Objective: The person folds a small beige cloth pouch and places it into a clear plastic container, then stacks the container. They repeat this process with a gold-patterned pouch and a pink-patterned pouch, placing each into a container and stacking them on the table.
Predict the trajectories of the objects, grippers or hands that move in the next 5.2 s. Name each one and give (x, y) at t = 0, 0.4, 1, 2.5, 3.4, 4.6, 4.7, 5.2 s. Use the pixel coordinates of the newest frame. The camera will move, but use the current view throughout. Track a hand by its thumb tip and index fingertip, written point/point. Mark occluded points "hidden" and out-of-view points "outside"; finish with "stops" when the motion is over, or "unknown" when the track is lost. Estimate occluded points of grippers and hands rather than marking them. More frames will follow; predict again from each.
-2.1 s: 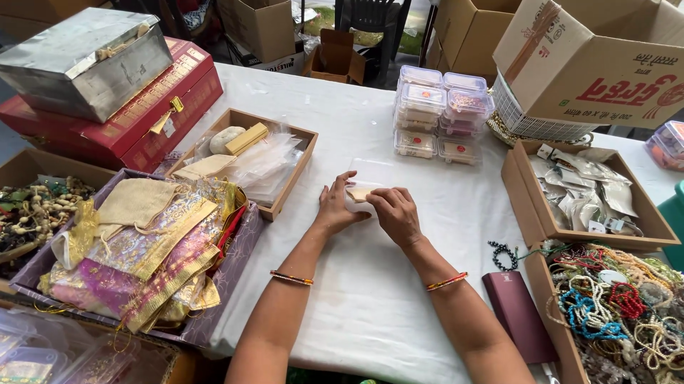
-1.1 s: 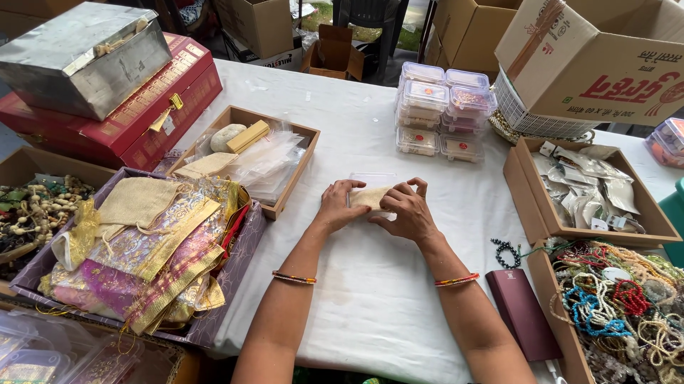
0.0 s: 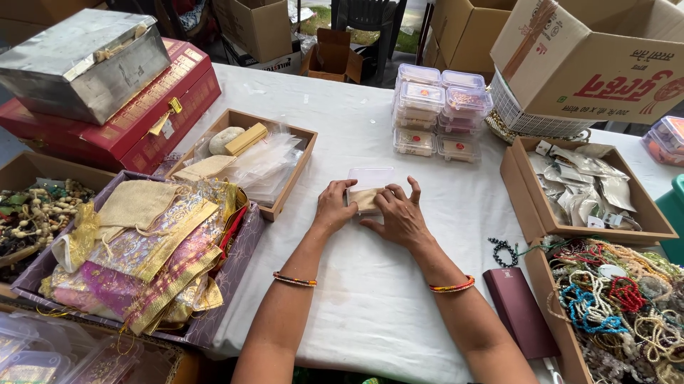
small clear plastic container: (369, 193) (364, 191) (367, 191) (372, 198) (405, 158) (369, 106) (368, 104) (374, 98)
left hand: (355, 204)/(354, 182) (356, 205)/(351, 181) (355, 204)/(351, 180) (371, 199)/(366, 183) (372, 208)/(364, 179) (366, 197)/(364, 190) stops
right hand: (361, 224)/(377, 203) (361, 225)/(373, 202) (364, 225)/(382, 191) (382, 198)/(388, 170) (415, 171)/(421, 154) (363, 109)/(362, 104) (366, 115)/(366, 106) (347, 116)/(361, 96)

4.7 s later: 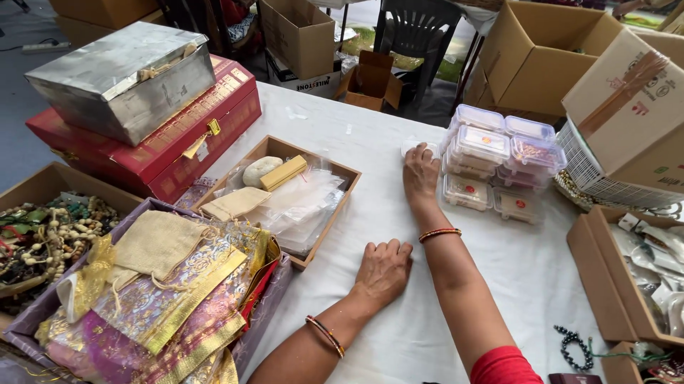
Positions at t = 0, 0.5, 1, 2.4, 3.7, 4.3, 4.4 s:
small clear plastic container: (417, 150) (423, 144) (430, 141) stops
packet of green earrings on a card: hidden hidden hidden (658, 226) (426, 258) (430, 243) (434, 248)
left hand: (408, 260)/(407, 251) (405, 258)/(406, 249) (401, 254)/(404, 245) (409, 259)/(405, 248) (410, 259)/(414, 252) (423, 256)/(416, 232) (423, 261)/(420, 242)
right hand: (411, 160)/(412, 150) (390, 157)/(407, 137) (392, 153)/(410, 128) (678, 220)/outside (442, 261)/(445, 237) (437, 260)/(439, 248) (433, 262)/(433, 250)

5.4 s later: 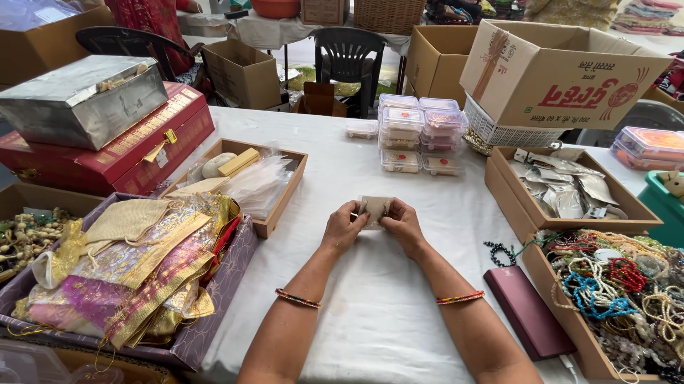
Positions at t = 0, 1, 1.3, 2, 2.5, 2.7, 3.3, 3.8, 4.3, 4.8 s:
packet of green earrings on a card: (374, 211) (379, 202) (381, 209) (389, 195) (382, 201) stops
white and gold patterned pouch: (141, 247) (141, 247) (141, 247) (141, 247) (141, 247) (141, 247) (152, 252) (155, 245) (140, 225) (241, 97)
left hand: (367, 214)/(366, 211) (370, 196)/(366, 192) (375, 212)/(380, 201) (367, 200)/(362, 186) (358, 168)/(345, 165) (265, 160)/(254, 149) (169, 247)/(158, 221) (154, 250)/(150, 230) (141, 211)/(139, 198) (285, 110)/(290, 103)
right hand: (379, 217)/(377, 207) (378, 210)/(378, 201) (392, 200)/(390, 206) (390, 199)/(393, 198) (382, 204)/(391, 209) stops

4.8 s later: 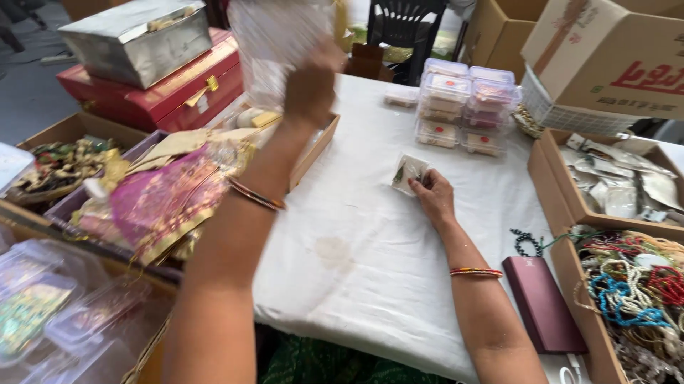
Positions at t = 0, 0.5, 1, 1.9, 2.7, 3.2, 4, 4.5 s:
packet of green earrings on a card: (410, 176) (436, 169) (429, 167) (413, 197) (408, 203) hidden hidden hidden
white and gold patterned pouch: (280, 48) (369, 181) (366, 180) (364, 172) (370, 174) (389, 169) (388, 183) (382, 192)
left hand: (325, 68)/(330, 61) (397, 194)/(396, 188) (384, 194)/(381, 192) (391, 187)/(388, 184) (391, 197)/(393, 174) (398, 206)/(401, 191) (413, 216)/(413, 216) (417, 227)/(420, 222)
right hand: (410, 180)/(419, 185) (430, 171)/(433, 174) (432, 172)/(439, 170) (410, 190)/(422, 181) (400, 201)/(404, 199) (405, 204)/(415, 193) (406, 214)/(405, 205) (399, 216)/(398, 204)

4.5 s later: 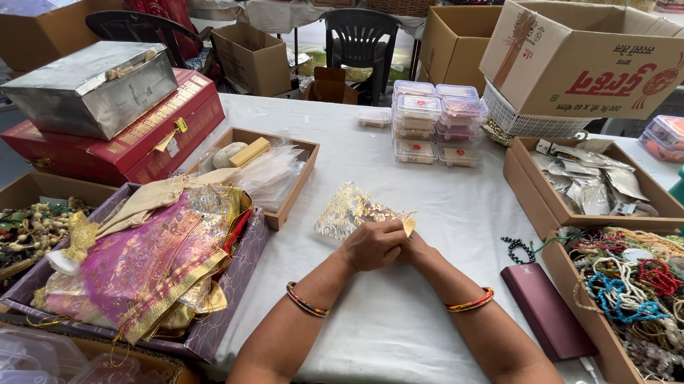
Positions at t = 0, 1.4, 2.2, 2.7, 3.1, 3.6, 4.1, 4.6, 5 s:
white and gold patterned pouch: (359, 213) (381, 237) (377, 231) (375, 222) (377, 216) (368, 213) (372, 205) (367, 199) (371, 210)
left hand: (398, 245)/(400, 240) (355, 206)/(354, 191) (362, 211)/(359, 197) (364, 217)/(360, 196) (359, 230)/(362, 198) (379, 225)/(379, 196) (356, 202)/(353, 190) (354, 203)/(349, 181) (354, 206)/(354, 201)
right hand: (378, 233)/(375, 220) (369, 228)/(358, 216) (371, 231)/(364, 211) (392, 204)/(386, 205) (355, 247)/(359, 228) (391, 212)/(385, 210) (380, 208)/(387, 202) (393, 196)/(395, 194) (391, 208)/(392, 205)

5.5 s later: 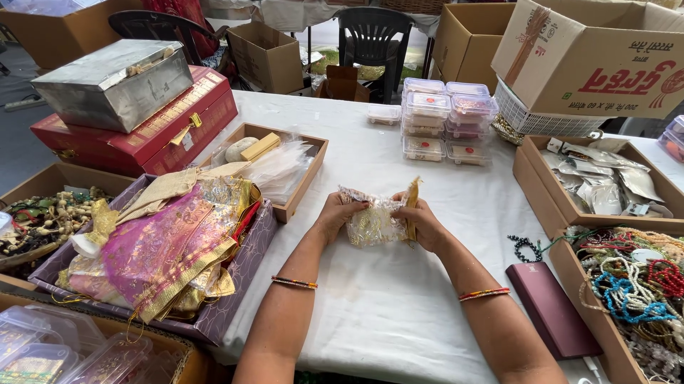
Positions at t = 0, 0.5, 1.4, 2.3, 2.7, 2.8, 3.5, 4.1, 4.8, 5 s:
left hand: (368, 204)/(369, 201) (362, 195)/(364, 196) (370, 203)/(370, 200) (363, 198)/(365, 194) (356, 200)/(356, 195) (356, 200)/(355, 196) (346, 213)/(355, 220) (357, 219)/(355, 215) (367, 214)/(366, 211) (362, 209)/(365, 203)
right hand: (392, 211)/(394, 204) (397, 209)/(394, 204) (389, 211)/(391, 204) (393, 204)/(397, 202) (411, 201)/(411, 199) (412, 201)/(411, 198) (443, 188)/(435, 184) (385, 238)/(379, 224) (392, 215)/(387, 212) (397, 208)/(393, 206)

